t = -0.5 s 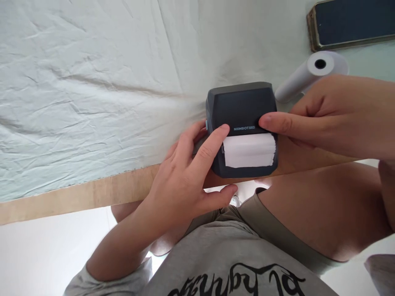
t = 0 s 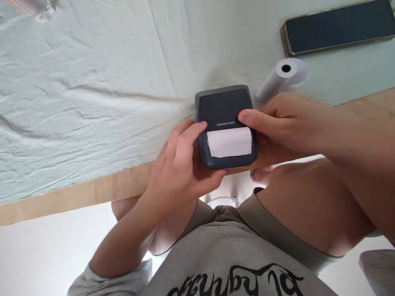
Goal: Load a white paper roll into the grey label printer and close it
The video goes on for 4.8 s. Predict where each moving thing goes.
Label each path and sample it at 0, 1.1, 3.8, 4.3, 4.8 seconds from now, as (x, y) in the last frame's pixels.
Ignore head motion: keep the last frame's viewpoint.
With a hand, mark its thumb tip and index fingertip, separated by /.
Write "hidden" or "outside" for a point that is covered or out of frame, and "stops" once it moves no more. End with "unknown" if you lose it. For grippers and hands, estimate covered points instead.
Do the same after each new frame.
thin white paper roll with wide core: (229, 142) (229, 139) hidden hidden (333, 42)
left hand: (215, 167)/(210, 122) (230, 171)/(209, 120) (197, 174)/(191, 187) (207, 168)/(192, 190) (219, 167)/(210, 136)
right hand: (219, 113)/(271, 140) (227, 129)/(250, 129) unknown

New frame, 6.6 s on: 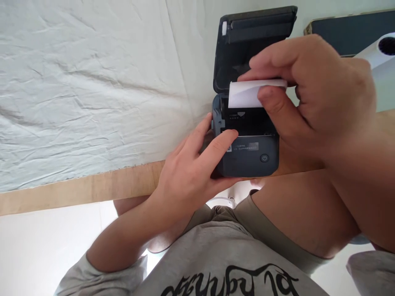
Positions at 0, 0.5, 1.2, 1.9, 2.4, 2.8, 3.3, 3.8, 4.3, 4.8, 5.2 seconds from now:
grey label printer: (246, 133) (246, 133) (245, 134) (245, 134) (247, 133) (246, 132) (247, 131) (251, 128) (254, 119) (249, 118) (245, 115)
white paper roll with narrow core: (254, 93) (246, 93) (246, 124) (249, 128) (248, 131) (253, 146) (253, 148) (257, 147) (262, 141) (257, 140) (253, 138)
left hand: (242, 170)/(235, 134) (243, 170)/(234, 135) (233, 173)/(235, 134) (229, 171)/(241, 142) (229, 170)/(240, 149) (233, 173)/(243, 127) (230, 171)/(240, 125) (229, 168)/(243, 118) (235, 170)/(252, 113) (228, 170)/(241, 111) (226, 171)/(234, 108)
right hand: (259, 84)/(241, 70) (252, 92)/(255, 96) (277, 111)/(264, 115) (258, 142)/(255, 103) unknown

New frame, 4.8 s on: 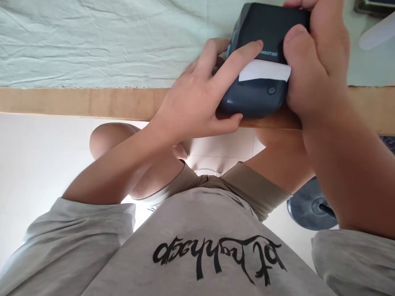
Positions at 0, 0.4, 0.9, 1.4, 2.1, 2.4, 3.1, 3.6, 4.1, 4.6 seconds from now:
grey label printer: (262, 61) (260, 58) (260, 61) (258, 63) (257, 65) (257, 68) (255, 72) (256, 68) (255, 72) (254, 72)
white paper roll with narrow core: (265, 72) (257, 70) (257, 79) (255, 85) (252, 84) (252, 84) (252, 85) (257, 76) (261, 65) outside
left hand: (224, 119)/(257, 48) (222, 120)/(251, 43) (222, 122)/(242, 65) (235, 124)/(249, 71) (222, 119)/(254, 52) (224, 117)/(241, 33) (234, 127)/(235, 55) (237, 99)/(233, 56) stops
right hand: (289, 36)/(272, 17) (282, 34)/(269, 6) (285, 32)/(269, 13) (282, 42)/(268, 20) (277, 42)/(265, 16) (278, 45)/(267, 20) outside/(277, 11) (268, 42)/(290, 12) (264, 56)/(266, 46) outside

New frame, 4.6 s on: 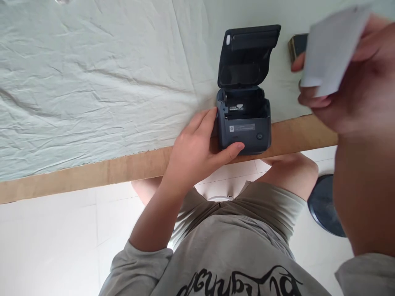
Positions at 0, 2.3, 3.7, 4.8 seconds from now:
thin white paper roll with wide core: hidden (279, 100) (241, 95) (248, 131)
white paper roll with narrow core: (327, 58) hidden hidden (283, 85)
left hand: (238, 142)/(221, 111) (240, 142)/(224, 110) (240, 141)/(223, 104) (239, 149)/(239, 132)
right hand: (302, 51)/(295, 58) (278, 76)/(262, 58) (243, 97)/(246, 95) (306, 79)/(289, 85)

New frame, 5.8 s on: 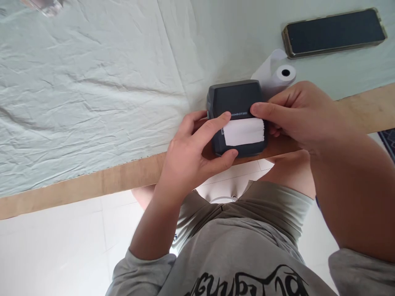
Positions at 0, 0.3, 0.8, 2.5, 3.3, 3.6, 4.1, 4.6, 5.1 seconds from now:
thin white paper roll with wide core: (244, 131) (243, 130) (243, 130) hidden (338, 64) stops
white paper roll with narrow core: (277, 80) (277, 80) (277, 80) (277, 80) (277, 80) (275, 81) (283, 89) (277, 88) (274, 88)
left hand: (229, 150)/(229, 117) (237, 159)/(213, 104) (236, 161)/(215, 112) (226, 139)/(210, 110) stops
right hand: (237, 110)/(270, 130) (257, 100)/(285, 132) (262, 96)/(271, 124) unknown

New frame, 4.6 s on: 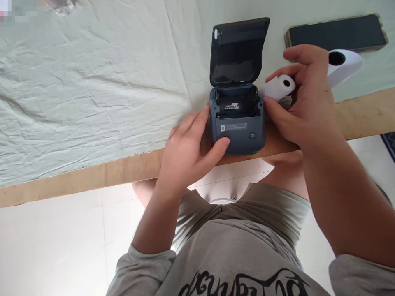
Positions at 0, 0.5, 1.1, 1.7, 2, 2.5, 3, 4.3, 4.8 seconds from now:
white paper roll with narrow core: (276, 89) (274, 89) (279, 84) (244, 91) (236, 106) (237, 115) (241, 117) (243, 124) (242, 124)
left hand: (226, 136)/(213, 109) (225, 136)/(213, 110) (224, 136)/(213, 110) (227, 136)/(214, 109) (226, 137)/(213, 109) (228, 152)/(233, 124) (225, 154)/(232, 130) (228, 156)/(220, 98) (234, 158)/(216, 103)
right hand: (262, 111)/(278, 56) (263, 109)/(262, 79) (260, 105)/(275, 62) (239, 100)/(243, 91) (235, 94)/(239, 98) (249, 120)/(242, 120) unknown

